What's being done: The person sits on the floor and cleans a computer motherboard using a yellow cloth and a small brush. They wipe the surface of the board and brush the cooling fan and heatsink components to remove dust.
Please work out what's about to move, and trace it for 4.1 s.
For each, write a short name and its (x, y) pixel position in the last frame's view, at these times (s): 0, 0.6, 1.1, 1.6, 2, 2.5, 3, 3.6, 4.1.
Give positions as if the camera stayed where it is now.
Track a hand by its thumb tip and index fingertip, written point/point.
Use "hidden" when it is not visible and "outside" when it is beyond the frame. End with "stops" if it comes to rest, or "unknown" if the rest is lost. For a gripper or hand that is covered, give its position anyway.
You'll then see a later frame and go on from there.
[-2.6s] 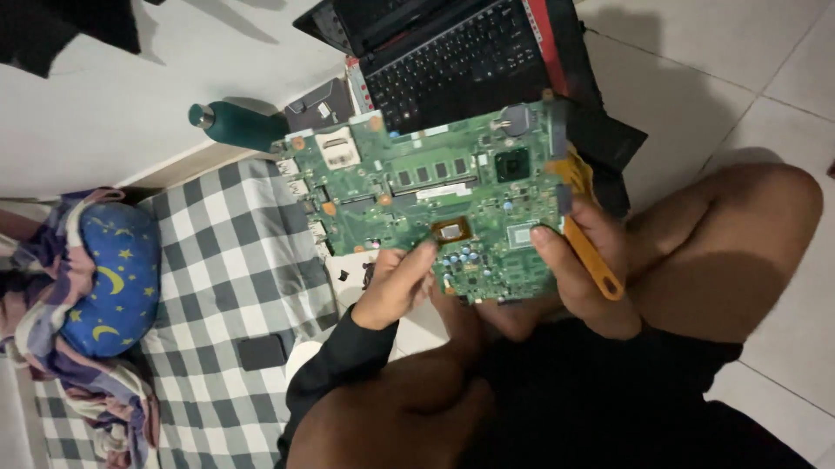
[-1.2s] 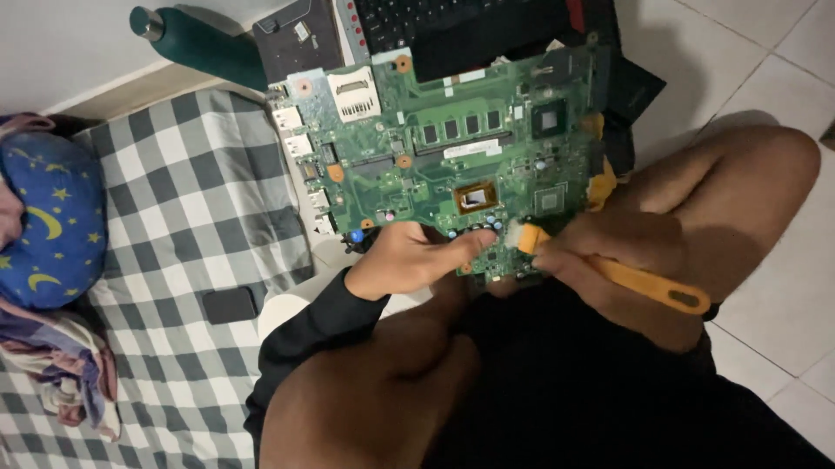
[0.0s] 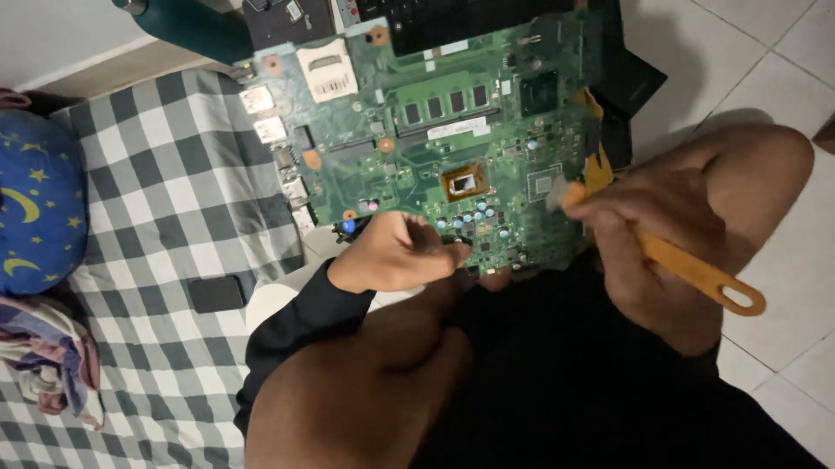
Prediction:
small orange-handled brush: (656, 248) (635, 231) (635, 217) (628, 217) (614, 222) (604, 235) (634, 233) (627, 191) (676, 202)
left hand: (469, 254)/(400, 267) (427, 237)/(450, 214) (465, 230)/(475, 229) (482, 233)/(460, 242) (488, 232)/(415, 254) (483, 230)/(445, 245) (489, 229)/(424, 254) (490, 245)/(448, 263) (483, 259)/(427, 279)
right hand: (570, 221)/(553, 215) (559, 218)/(573, 213) (541, 228)/(538, 226) (562, 204)/(564, 199) (578, 191)/(584, 191) (566, 204)/(563, 193) (595, 225)/(591, 196) (541, 189)/(543, 198) (587, 197)/(576, 211)

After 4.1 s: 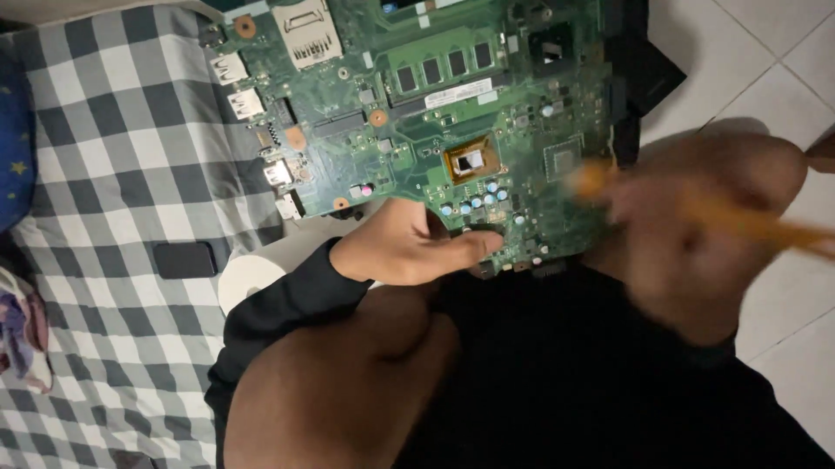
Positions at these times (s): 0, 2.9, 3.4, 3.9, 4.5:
green laptop motherboard: (425, 117) (479, 151) (486, 174) (513, 216) (507, 201)
small orange-handled brush: (698, 211) (650, 225) (643, 228) (668, 174) (702, 235)
left hand: (485, 251)/(423, 267) (460, 243)/(509, 246) (480, 271)/(405, 262) (456, 290)/(403, 265) (489, 189)/(450, 217)
right hand: (604, 196)/(589, 209) (565, 205)/(538, 230) (594, 220)/(575, 192) (642, 181)/(663, 125) (639, 229)/(612, 207)

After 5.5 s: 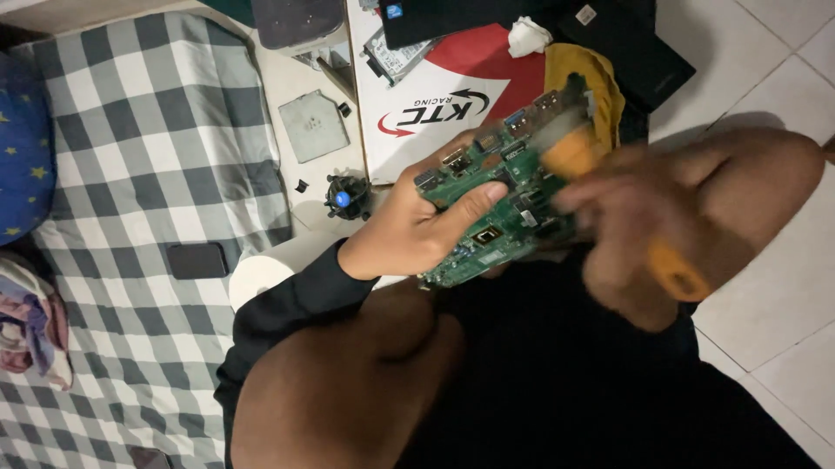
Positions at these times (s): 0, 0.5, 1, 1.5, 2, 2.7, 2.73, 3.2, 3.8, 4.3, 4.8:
green laptop motherboard: (509, 189) (519, 173) (471, 148) (459, 151) (461, 146) (476, 142) (479, 138) (474, 128) (458, 143) (457, 143) (478, 157)
small orange-handled brush: (620, 208) (604, 264) (599, 268) (641, 213) (583, 271) (675, 252) (680, 259) (574, 305) (588, 284) (671, 248) (579, 301)
left hand: (498, 181)/(519, 133) (500, 194)/(533, 134) (477, 203)/(530, 131) (484, 193)/(531, 138) (502, 203)/(529, 143) (520, 219)/(546, 177) (519, 213)/(546, 179) (503, 201)/(535, 168) (495, 220)/(531, 165) (508, 213)/(537, 171) (491, 258)/(539, 174)
right hand: (625, 231)/(611, 203) (654, 228)/(651, 216) (549, 333)/(593, 266) (616, 216)/(586, 193) (545, 298)/(511, 282) (599, 267)/(569, 227) (609, 256)/(573, 213) (533, 336)/(569, 279) (557, 245)/(563, 245) (560, 129)/(554, 138) (523, 278)/(608, 257)

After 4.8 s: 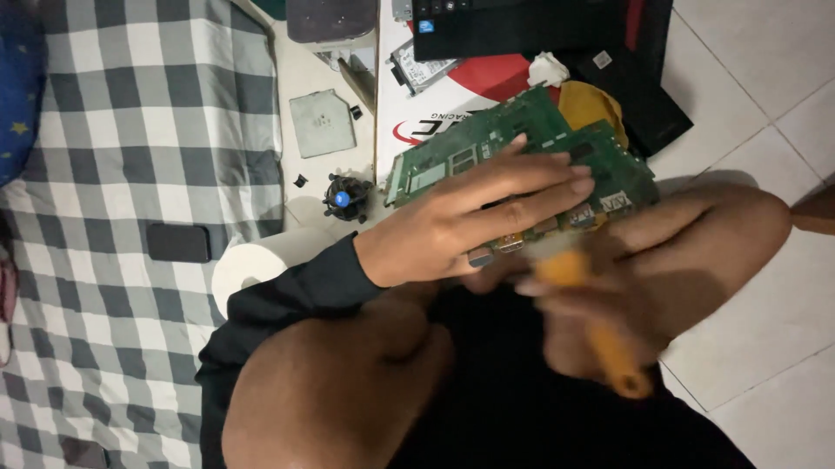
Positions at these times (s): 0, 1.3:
green laptop motherboard: (522, 167) (529, 196)
small orange-handled brush: (594, 315) (598, 259)
left hand: (523, 262)/(575, 191) (512, 211)/(548, 169)
right hand: (540, 288)/(626, 277) (565, 260)/(538, 244)

